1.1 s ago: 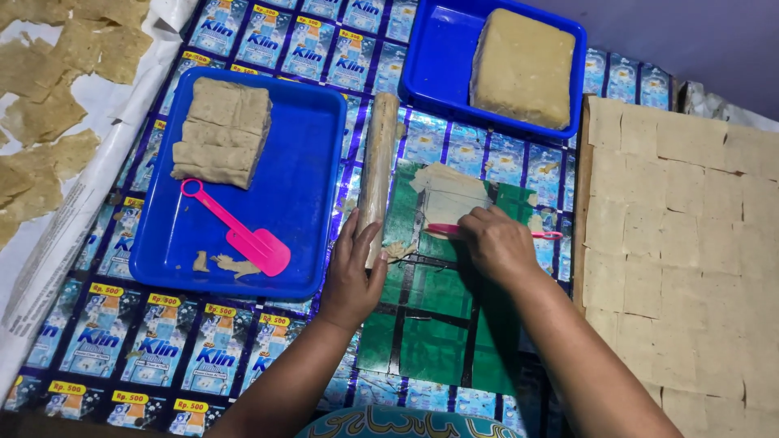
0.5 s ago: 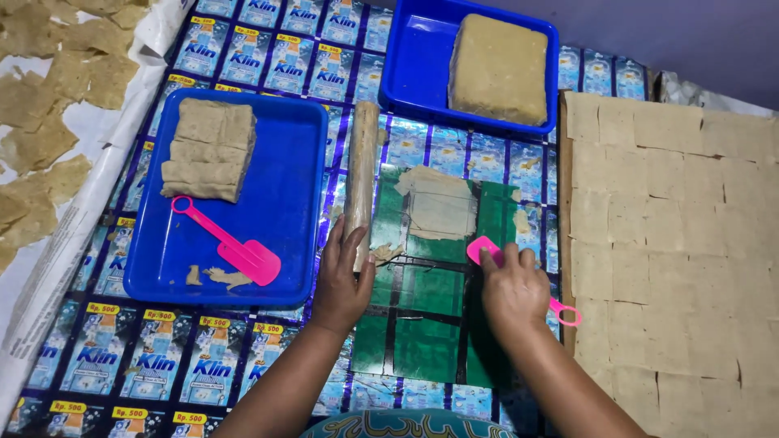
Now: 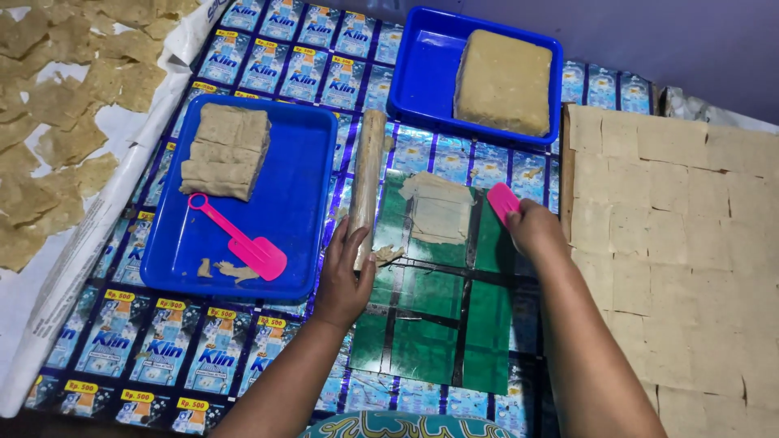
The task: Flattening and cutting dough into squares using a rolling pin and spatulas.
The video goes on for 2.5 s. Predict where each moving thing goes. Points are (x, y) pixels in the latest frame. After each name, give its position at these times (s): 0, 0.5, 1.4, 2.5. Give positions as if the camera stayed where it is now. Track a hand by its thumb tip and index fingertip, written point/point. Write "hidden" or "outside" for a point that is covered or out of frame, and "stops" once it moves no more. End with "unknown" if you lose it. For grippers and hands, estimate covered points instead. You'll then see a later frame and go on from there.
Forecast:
pink plastic spatula: (516, 219) (499, 251) (435, 264) (472, 260)
left hand: (372, 256)/(370, 228) (370, 259)/(370, 232) (364, 263)/(365, 238) (433, 217)/(443, 217)
right hand: (513, 216)/(516, 218) (496, 251)/(502, 256) (435, 284)/(439, 272) (455, 258)/(456, 265)

